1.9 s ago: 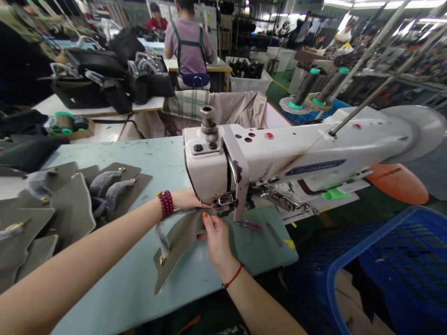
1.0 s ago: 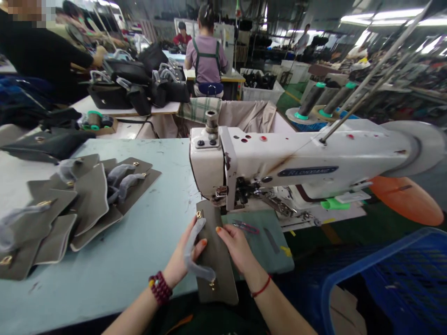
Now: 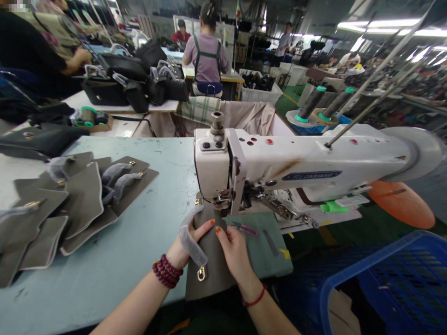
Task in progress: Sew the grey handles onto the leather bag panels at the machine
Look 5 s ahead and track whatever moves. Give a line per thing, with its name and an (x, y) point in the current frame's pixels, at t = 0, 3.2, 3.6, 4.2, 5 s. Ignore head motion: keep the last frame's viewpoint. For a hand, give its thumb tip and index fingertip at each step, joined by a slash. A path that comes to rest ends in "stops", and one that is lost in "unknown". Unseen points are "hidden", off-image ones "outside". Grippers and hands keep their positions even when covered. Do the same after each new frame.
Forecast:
grey leather panel with wrapped handle: (210, 247) (192, 207) (195, 216) (205, 220) (205, 216)
right hand: (219, 228)/(217, 240) (209, 214)/(203, 220) (210, 217)/(206, 226) (215, 217)/(212, 226) (215, 213)/(212, 222)

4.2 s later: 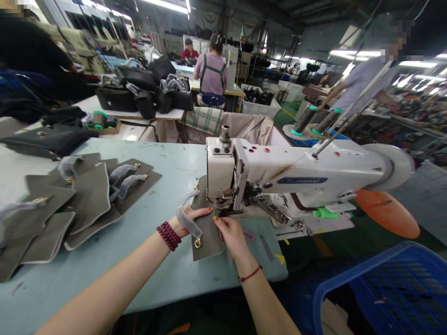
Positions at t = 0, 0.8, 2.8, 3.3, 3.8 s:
right hand: (216, 217)/(212, 226) (216, 213)/(212, 222) (218, 217)/(215, 226) (219, 227)/(215, 239) (218, 228)/(216, 240)

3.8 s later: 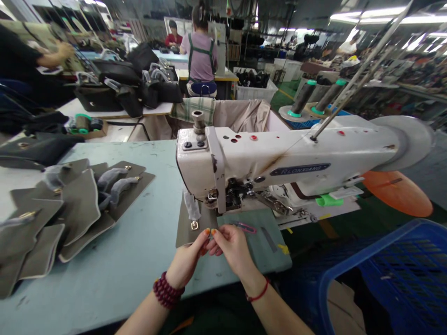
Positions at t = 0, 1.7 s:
grey leather panel with wrapped handle: (196, 214) (179, 216)
right hand: (212, 228)/(212, 241) (219, 220)/(215, 226)

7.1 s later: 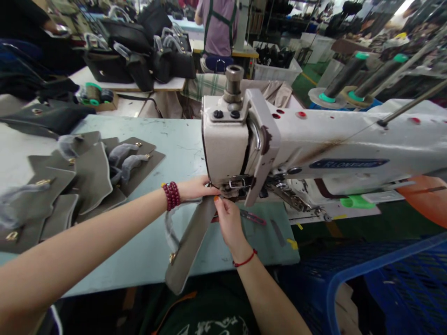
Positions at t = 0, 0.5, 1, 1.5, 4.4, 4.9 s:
grey leather panel with wrapped handle: (191, 238) (206, 246) (204, 246) (217, 250) (207, 231) (183, 254)

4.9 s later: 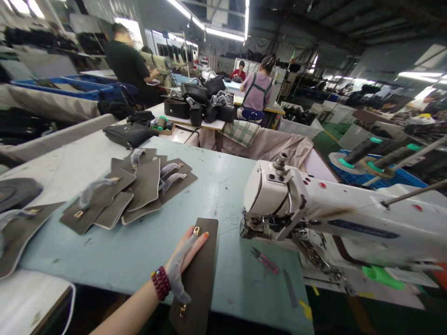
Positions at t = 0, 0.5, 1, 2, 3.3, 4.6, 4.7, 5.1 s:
grey leather panel with wrapped handle: (197, 274) (202, 272) (196, 269) (235, 193) stops
grey leather panel with wrapped handle: (96, 198) (96, 198) (96, 198) (148, 216) (203, 290) (222, 210) (226, 207) (225, 206)
left hand: (208, 232)/(209, 229) (210, 259)/(199, 224) (181, 253)/(186, 233) (126, 224)/(132, 221) (166, 264)/(179, 256) (225, 214)/(225, 209) (228, 213)/(227, 207) (229, 212)/(229, 206)

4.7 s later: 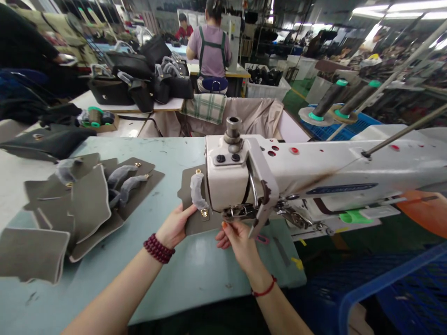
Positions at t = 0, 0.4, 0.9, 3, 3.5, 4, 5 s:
grey leather panel with wrapped handle: (205, 182) (205, 182) (205, 182) (205, 182) (205, 182) (172, 175) (206, 132)
grey leather panel with wrapped handle: (203, 199) (201, 198) (203, 206) (197, 244) (198, 240) stops
pink thread snips: (263, 238) (263, 238) (263, 238) hidden (259, 234) (223, 236) (263, 249)
left hand: (202, 207)/(202, 200) (203, 206)/(203, 198) (207, 224)/(208, 227) (235, 252)/(245, 272) unknown
right hand: (224, 221)/(220, 232) (224, 219)/(220, 229) (223, 222)/(217, 230) (238, 227)/(236, 238) (266, 242)/(259, 236) (223, 241)/(222, 240) (263, 252)/(256, 254)

